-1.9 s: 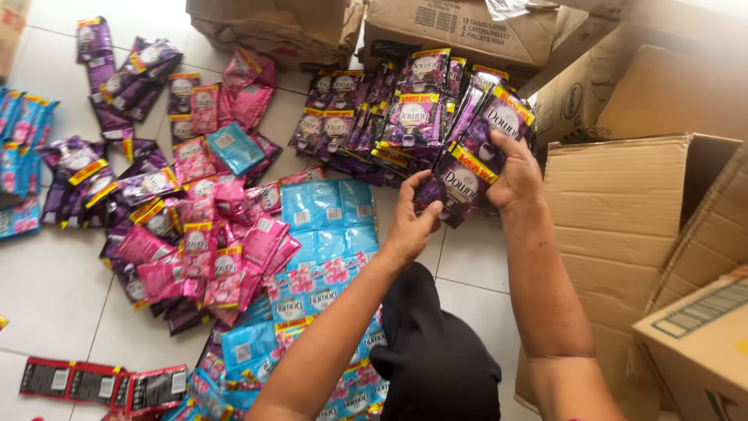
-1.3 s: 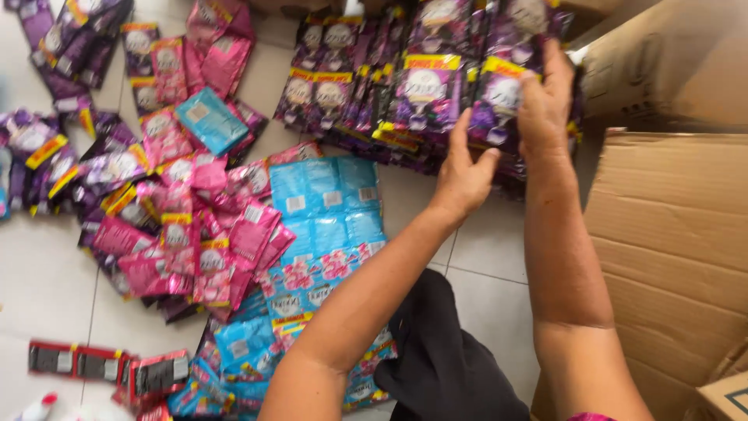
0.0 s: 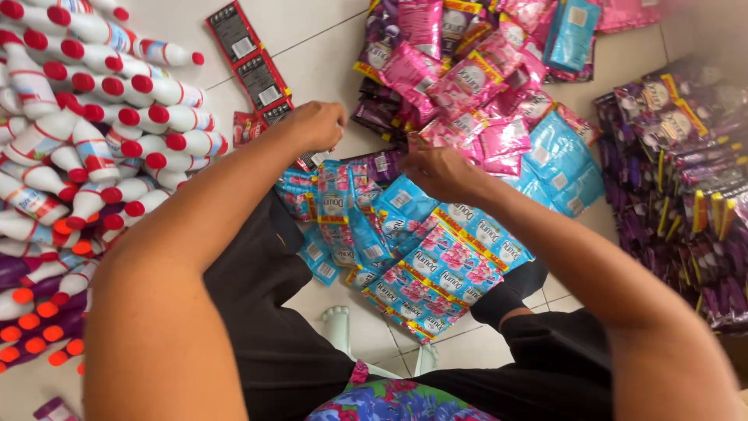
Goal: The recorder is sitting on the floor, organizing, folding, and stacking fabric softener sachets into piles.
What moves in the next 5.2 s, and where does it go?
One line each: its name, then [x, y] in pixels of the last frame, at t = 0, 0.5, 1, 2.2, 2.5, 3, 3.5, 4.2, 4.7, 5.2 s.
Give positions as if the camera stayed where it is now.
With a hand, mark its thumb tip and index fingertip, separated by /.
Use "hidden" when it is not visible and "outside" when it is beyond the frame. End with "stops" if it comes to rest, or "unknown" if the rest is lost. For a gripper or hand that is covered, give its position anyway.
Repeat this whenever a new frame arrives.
long purple Downy sachet strip: [374, 165] [366, 149] [374, 134] [480, 259] [536, 301] [619, 323] [484, 239] [496, 205] [457, 228] [477, 213]
left hand: [339, 131]/[341, 123] [350, 139]/[348, 128] [360, 119]/[361, 113] [503, 254]/[482, 254] [506, 335]/[503, 274] [502, 348]/[513, 312] [508, 237]/[498, 217] [487, 178]/[498, 181] [481, 174]/[489, 171] [482, 175]/[494, 173]
right hand: [408, 173]/[403, 171] [377, 130]/[374, 127] [386, 127]/[385, 125] [548, 246]/[543, 236] [632, 331]/[618, 313] outside [564, 274]/[617, 224] [503, 244]/[471, 241] [499, 261]/[471, 241] [466, 271]/[466, 245]

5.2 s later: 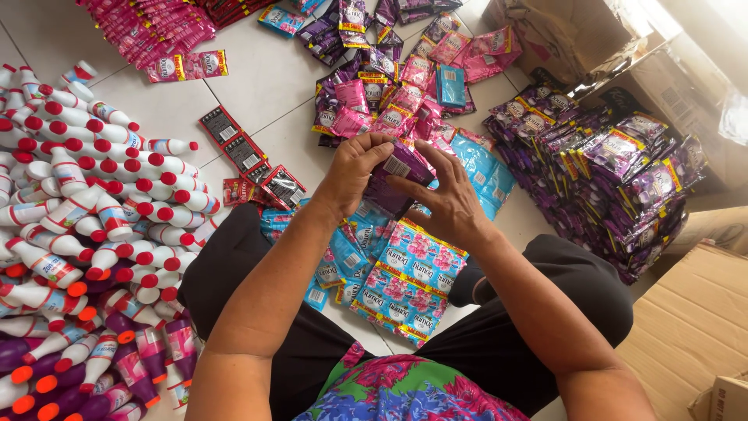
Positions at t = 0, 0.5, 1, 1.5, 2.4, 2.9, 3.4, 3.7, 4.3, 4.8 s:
long purple Downy sachet strip: [397, 175] [394, 205] [416, 173] [415, 183] [394, 199] [390, 195] [386, 198] [369, 210] [361, 222] [365, 220]
left hand: [389, 144]/[396, 143] [413, 165]/[411, 146] [408, 202]/[403, 148] [391, 183]/[392, 178] [401, 175]/[387, 158] [390, 162]/[406, 129] [392, 157]/[400, 136] [371, 170]/[368, 151] [303, 251]/[304, 220] [323, 243]/[322, 226]
right hand: [404, 215]/[391, 180] [414, 194]/[409, 176] [426, 179]/[427, 166] [440, 166]/[440, 156] [415, 183]/[400, 192] [406, 182]/[405, 169] [415, 164]/[409, 161] [396, 189]/[394, 185] [394, 217]/[393, 207] [399, 212]/[397, 202]

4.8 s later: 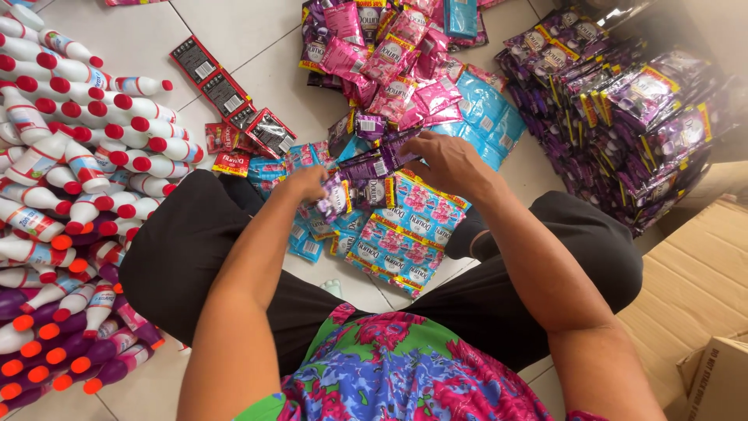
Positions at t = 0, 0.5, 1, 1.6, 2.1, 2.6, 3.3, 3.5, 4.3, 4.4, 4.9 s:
long purple Downy sachet strip: [368, 173] [391, 149] [402, 148] [377, 112] [268, 100] [286, 80] [395, 127] [415, 112] [418, 109] [416, 110] [348, 103]
left hand: [325, 196]/[324, 178] [384, 123]/[392, 118] [413, 127]/[408, 108] [340, 72]/[333, 75] [39, 15]/[58, 23] outside/[140, 9] [336, 48]/[332, 41] [390, 94]/[386, 86] [399, 103]/[401, 82] [392, 96]/[394, 88] [267, 54]/[248, 74]
right hand: [406, 167]/[405, 155] [398, 170]/[403, 127] [427, 124]/[427, 118] [379, 172]/[379, 151] [386, 186]/[383, 172] [397, 141]/[381, 132] [523, 108]/[503, 95] [450, 101]/[437, 89] [444, 96]/[431, 86] [437, 106]/[432, 88] [394, 180]/[389, 162]

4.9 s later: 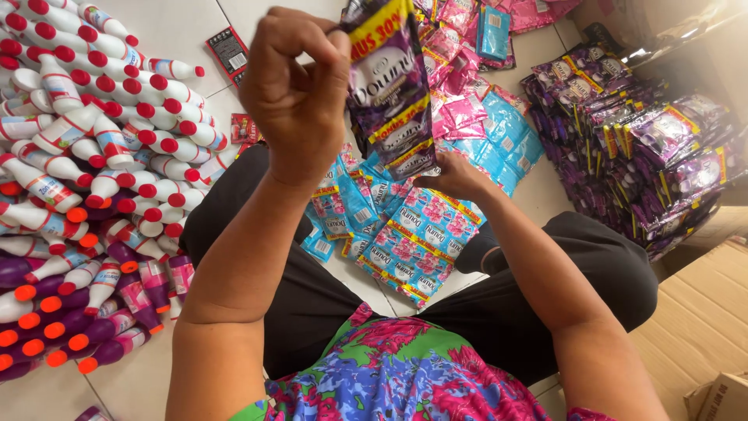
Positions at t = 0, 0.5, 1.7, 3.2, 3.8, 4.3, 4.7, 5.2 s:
long purple Downy sachet strip: [392, 99] [328, 72] [445, 117] [465, 159] [452, 129] [421, 117] [435, 134] [462, 126]
left hand: [344, 36]/[326, 50] outside/[129, 1] [416, 92]/[420, 93] [489, 196]/[490, 108] [455, 143]/[433, 69] [426, 106]/[396, 52] [447, 115]/[423, 33] [467, 126]/[439, 41]
right hand: [416, 184]/[412, 166] [428, 163]/[425, 154] [463, 117]/[472, 96] [502, 102]/[456, 98] [499, 96]/[462, 101] [454, 116]/[437, 102] [442, 135]/[427, 112] [470, 122]/[446, 107]

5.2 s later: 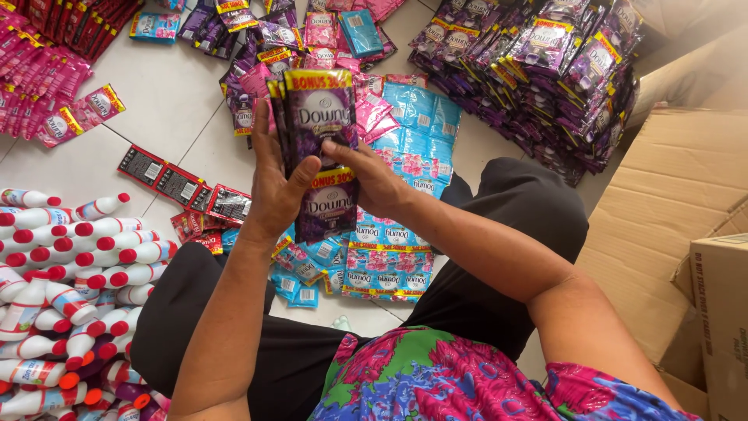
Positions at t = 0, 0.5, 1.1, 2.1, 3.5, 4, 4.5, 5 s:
long purple Downy sachet strip: [321, 154] [359, 114] [412, 73] [639, 41] [614, 44] [610, 44] [615, 46] [626, 26]
left hand: [309, 160]/[256, 99] [358, 184]/[304, 111] [404, 138]/[375, 85] [629, 58]/[629, 13] [603, 75]/[606, 39] [605, 76]/[608, 44] [613, 78]/[615, 47] [574, 76]/[583, 54]
right hand: [326, 147]/[306, 143] [372, 94]/[341, 98] [421, 41]/[411, 41] [654, 20]/[662, 27] [631, 50]/[656, 36] [615, 54]/[646, 31] [621, 55]/[644, 36] [626, 36]/[635, 24]

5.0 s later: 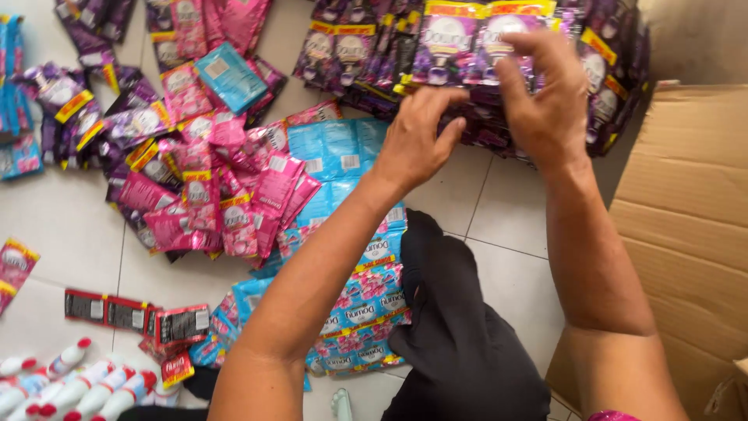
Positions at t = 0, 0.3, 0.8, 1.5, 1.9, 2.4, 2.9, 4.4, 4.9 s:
purple Downy sachet strip: hidden hidden hidden [178, 226] [181, 226] [141, 235] [129, 280] [13, 391] [38, 383]
left hand: [462, 122]/[462, 86] [339, 183]/[335, 165] [170, 274]/[171, 267] [170, 228]/[170, 231] [167, 225]/[173, 224] [136, 248]/[131, 257] [141, 322]/[132, 334] outside [6, 417]/outside
right hand: [508, 60]/[518, 35] [308, 194]/[295, 184] [195, 282]/[194, 269] [185, 236]/[198, 240] [183, 214]/[179, 225] [189, 214]/[183, 221] [211, 246]/[198, 257] [96, 365]/[91, 334] [91, 349]/[86, 320]

